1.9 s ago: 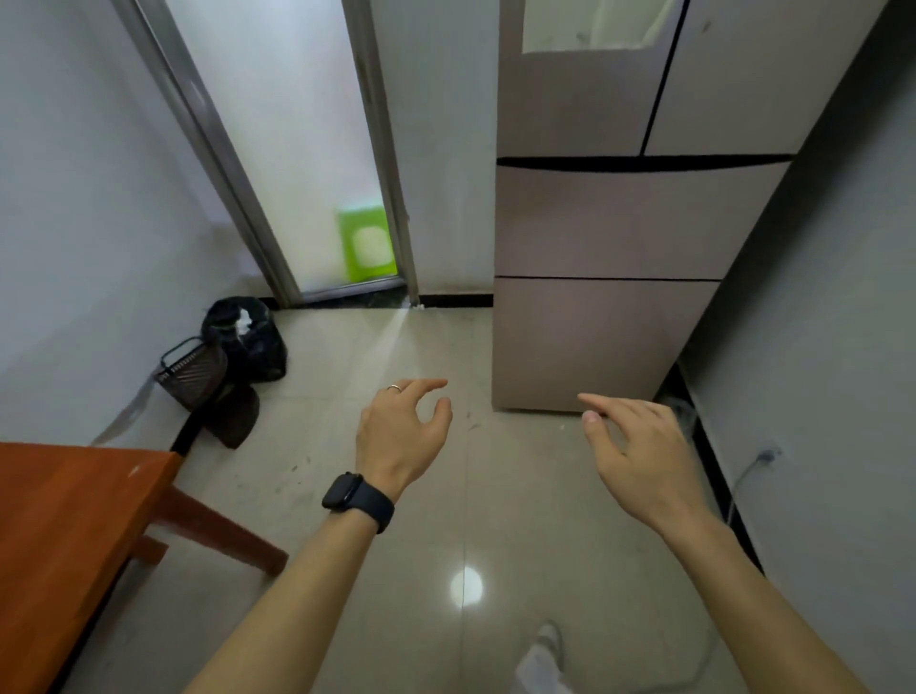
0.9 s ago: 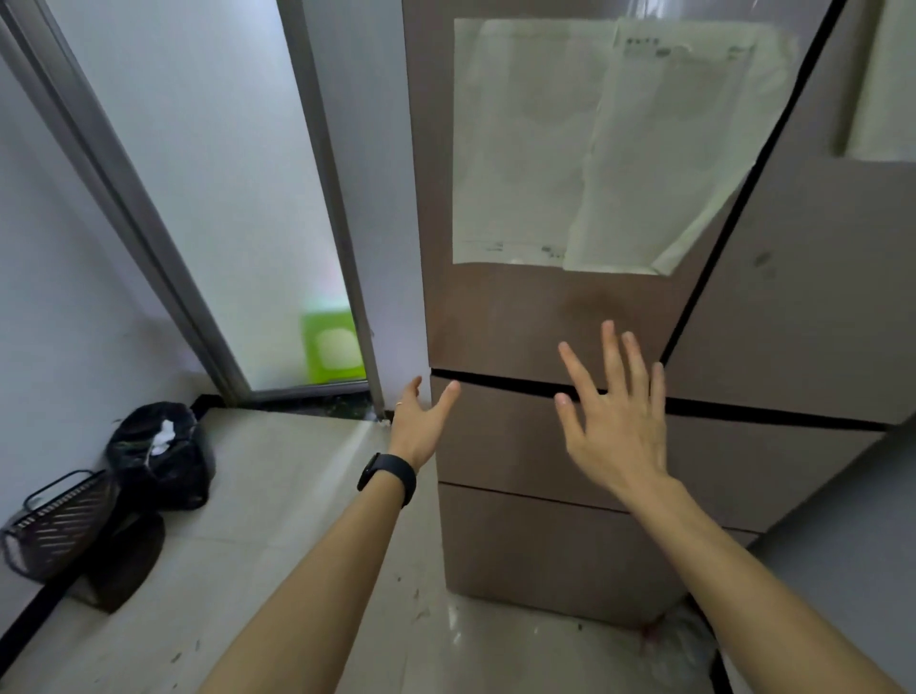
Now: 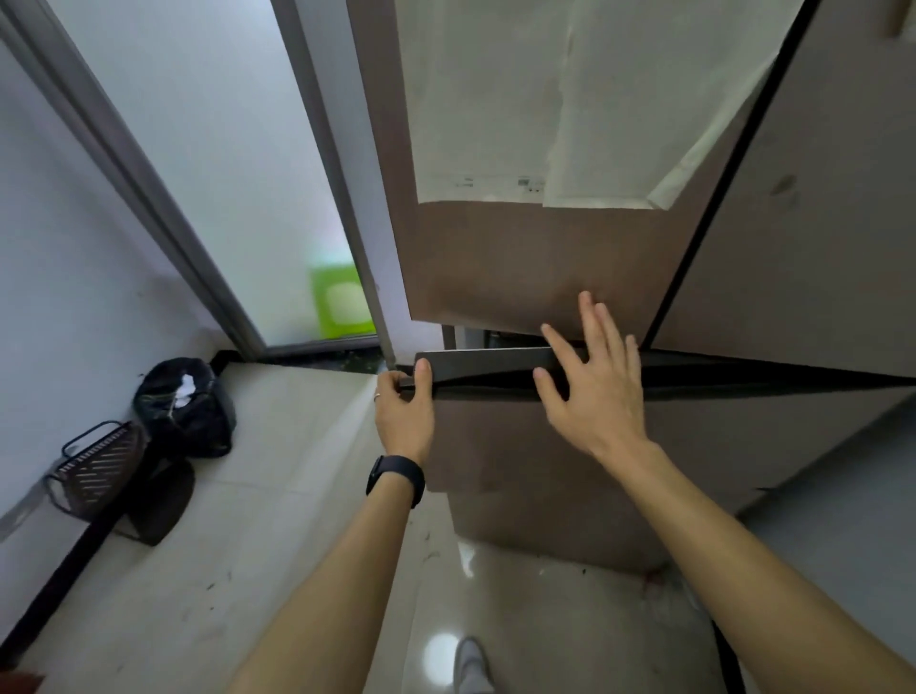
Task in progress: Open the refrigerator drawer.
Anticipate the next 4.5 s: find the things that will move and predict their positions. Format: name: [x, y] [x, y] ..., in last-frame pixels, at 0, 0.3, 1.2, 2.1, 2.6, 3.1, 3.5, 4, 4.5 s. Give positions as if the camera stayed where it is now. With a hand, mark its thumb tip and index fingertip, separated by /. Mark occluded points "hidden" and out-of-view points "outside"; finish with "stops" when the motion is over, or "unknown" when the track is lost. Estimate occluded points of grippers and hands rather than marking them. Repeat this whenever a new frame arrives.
brown refrigerator compartment door: [644, 444] [626, 477] [772, 638] outside [892, 557] stops
clear plastic refrigerator drawer: hidden [594, 383] [594, 383] [594, 383] [594, 383] [594, 383] [594, 383] [618, 386] [623, 409]
left hand: [419, 363]/[415, 384] [423, 462]/[402, 454] outside outside [734, 589]/[754, 514] [575, 373]/[582, 307] [582, 360]/[594, 318] stops
right hand: [543, 371]/[551, 324] [529, 512]/[547, 455] outside outside outside [640, 438]/[636, 430] [641, 379]/[614, 378] [625, 350]/[610, 350] [630, 376]/[613, 377]

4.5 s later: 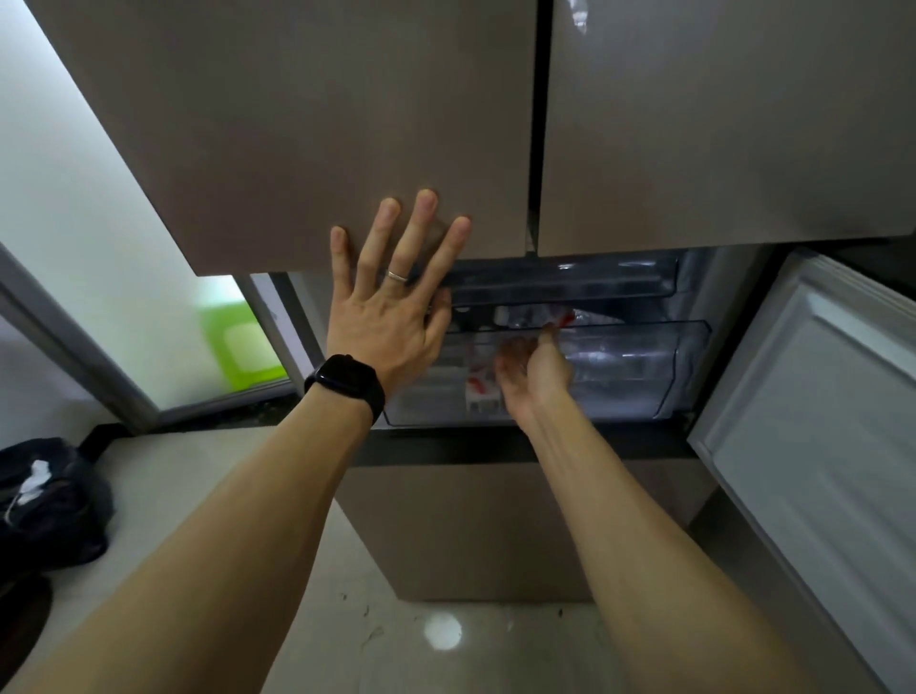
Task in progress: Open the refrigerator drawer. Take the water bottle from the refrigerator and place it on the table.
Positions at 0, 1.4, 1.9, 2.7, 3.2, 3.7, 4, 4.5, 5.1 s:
clear plastic refrigerator drawer: [541, 372] [547, 431] [550, 434] [527, 435] [527, 435] [527, 435] [527, 435] [527, 435] hidden
water bottle with red label: hidden [561, 458] [561, 458] [561, 458] [562, 454] [549, 393] [517, 354] hidden hidden
water bottle with red label: [558, 319] [558, 319] [558, 319] [572, 335] [583, 342] [629, 307] [627, 240] hidden hidden
left hand: [447, 292]/[451, 219] [448, 309]/[451, 227] [452, 325]/[451, 229] [488, 444]/[468, 434] [521, 428]/[501, 450] [545, 359]/[513, 354] [526, 326]/[482, 315] outside unknown
right hand: [538, 322]/[521, 331] [533, 453]/[534, 469] [528, 454]/[531, 469] [539, 395]/[546, 390] [508, 418]/[523, 402] [591, 377]/[628, 351] [586, 323]/[631, 311] outside unknown

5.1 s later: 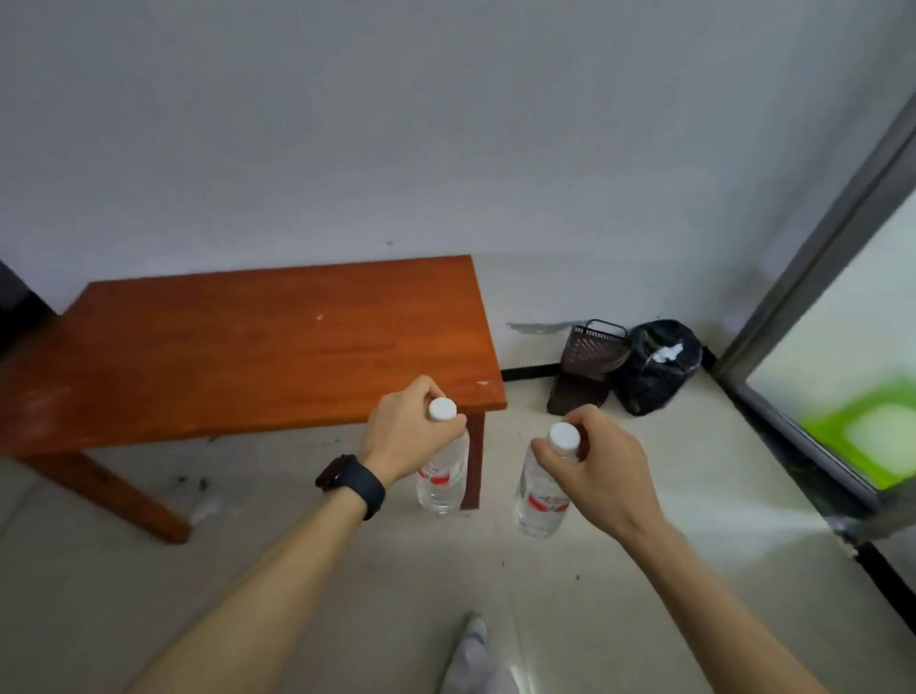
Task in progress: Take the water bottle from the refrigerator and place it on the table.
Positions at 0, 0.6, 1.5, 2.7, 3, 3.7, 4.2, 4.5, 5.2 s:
water bottle with red label: [442, 461] [321, 321] [308, 240] [321, 246] [321, 245] [321, 248] [321, 248] hidden hidden
water bottle with red label: [547, 484] [386, 317] [336, 237] [342, 239] [343, 241] [342, 245] [342, 245] hidden hidden
left hand: [466, 416]/[446, 408] [325, 297]/[308, 299] [314, 222]/[310, 221] [323, 245]/[316, 228] [324, 242]/[317, 227] [318, 246]/[312, 247] [439, 240]/[453, 236] [607, 338]/[631, 336] outside
right hand: [535, 443]/[562, 439] [380, 295]/[396, 296] [331, 220]/[344, 221] [330, 240]/[343, 217] [334, 243]/[344, 220] [344, 241]/[353, 235] [445, 256]/[454, 259] [606, 400]/[628, 401] outside

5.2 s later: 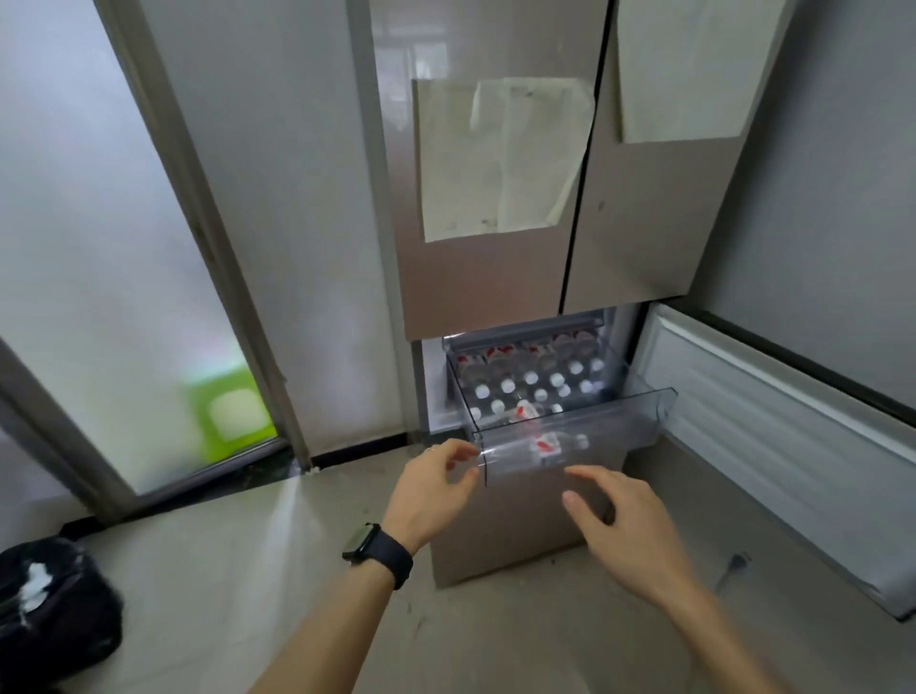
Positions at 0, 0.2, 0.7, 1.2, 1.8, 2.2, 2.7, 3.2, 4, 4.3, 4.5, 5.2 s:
water bottle with red label: [512, 418] [512, 418] [528, 400] [516, 423] [527, 389] [516, 381] [510, 374] [432, 408] hidden hidden hidden hidden
water bottle with red label: [541, 448] [541, 448] [541, 448] [547, 452] [553, 405] [543, 396] [551, 375] [490, 374] outside hidden hidden hidden
left hand: [479, 468]/[482, 451] [506, 422]/[509, 410] [547, 402]/[538, 391] [543, 422]/[543, 400] [543, 391]/[536, 369] [527, 388]/[515, 366] [525, 380]/[501, 363] [454, 406]/[408, 392] unknown
right hand: [565, 496]/[563, 469] [582, 435]/[583, 416] [583, 393]/[585, 395] [565, 432]/[569, 439] [569, 390]/[583, 392] [543, 394]/[542, 380] [544, 387]/[550, 364] [488, 403]/[482, 355] outside unknown

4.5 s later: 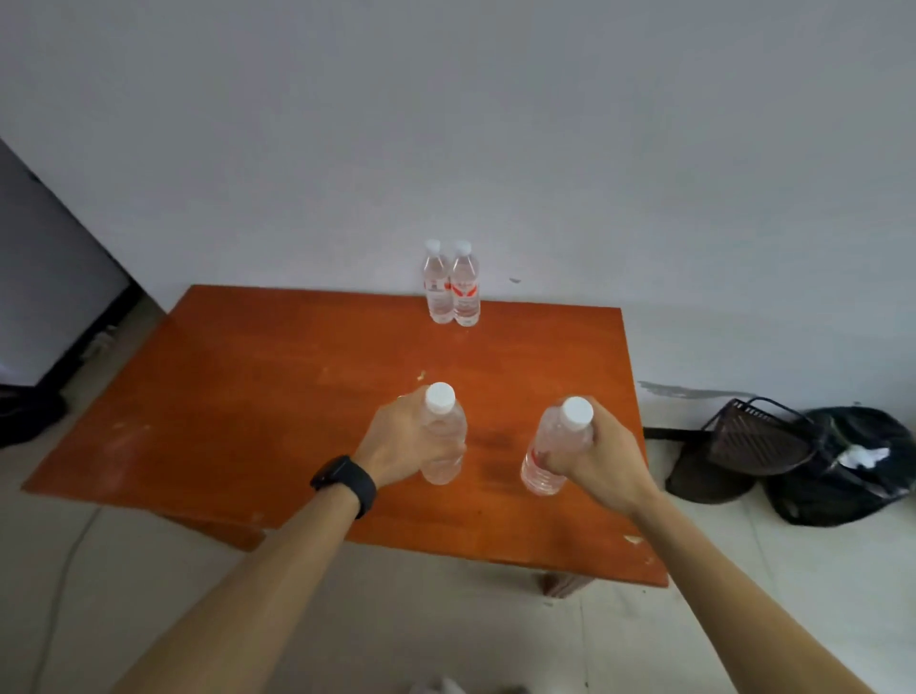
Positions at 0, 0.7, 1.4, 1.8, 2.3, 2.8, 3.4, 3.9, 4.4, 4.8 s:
water bottle with red label: [442, 434] [425, 315] [432, 315] [433, 307] stops
water bottle with red label: [555, 446] [470, 321] [468, 319] [464, 309] stops
left hand: [464, 442]/[449, 422] [435, 323]/[434, 301] [438, 324]/[427, 303] [441, 313]/[431, 300] [443, 312]/[433, 295] [440, 314]/[422, 296] [544, 375]/[551, 368] outside unknown
right hand: [542, 460]/[554, 416] [462, 330]/[470, 300] [443, 330]/[475, 310] [443, 316]/[473, 298] [442, 313]/[470, 294] [448, 325]/[478, 299] [576, 411]/[581, 398] outside unknown

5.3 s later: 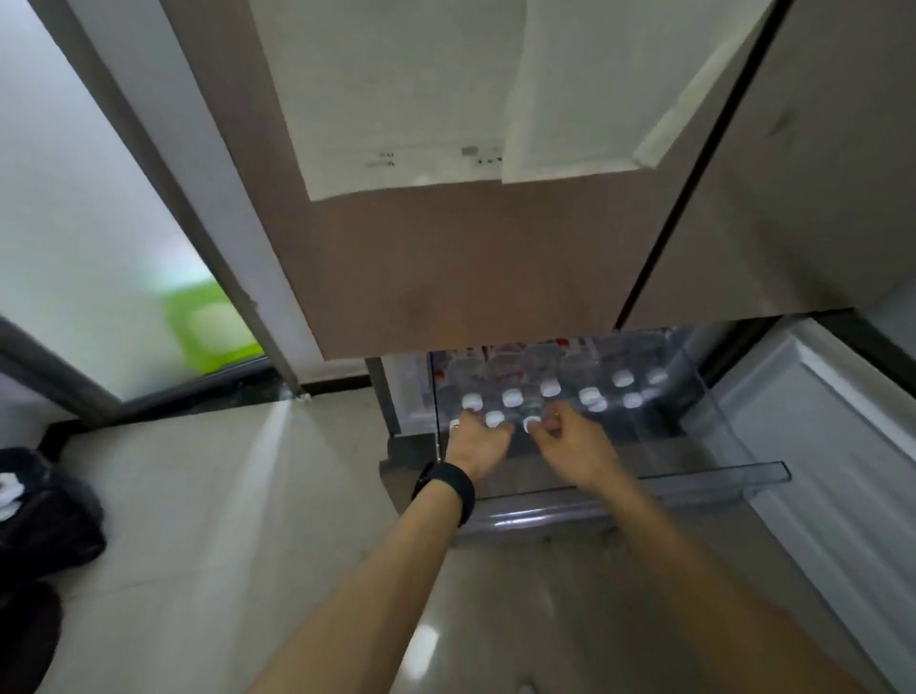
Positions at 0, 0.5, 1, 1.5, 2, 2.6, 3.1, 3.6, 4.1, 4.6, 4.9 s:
water bottle with red label: [467, 373] [467, 369] [473, 388] [477, 434] [383, 493] outside hidden hidden hidden hidden hidden
water bottle with red label: [505, 369] [506, 366] [527, 380] [579, 390] [545, 450] outside hidden hidden hidden hidden hidden
left hand: [512, 424]/[499, 419] [483, 379]/[465, 398] [492, 411]/[468, 424] [449, 367]/[422, 386] [302, 389]/[325, 396] outside unknown
right hand: [531, 423]/[536, 427] [505, 386]/[496, 398] [533, 398]/[526, 426] [637, 389]/[655, 400] [607, 356]/[600, 356] outside unknown

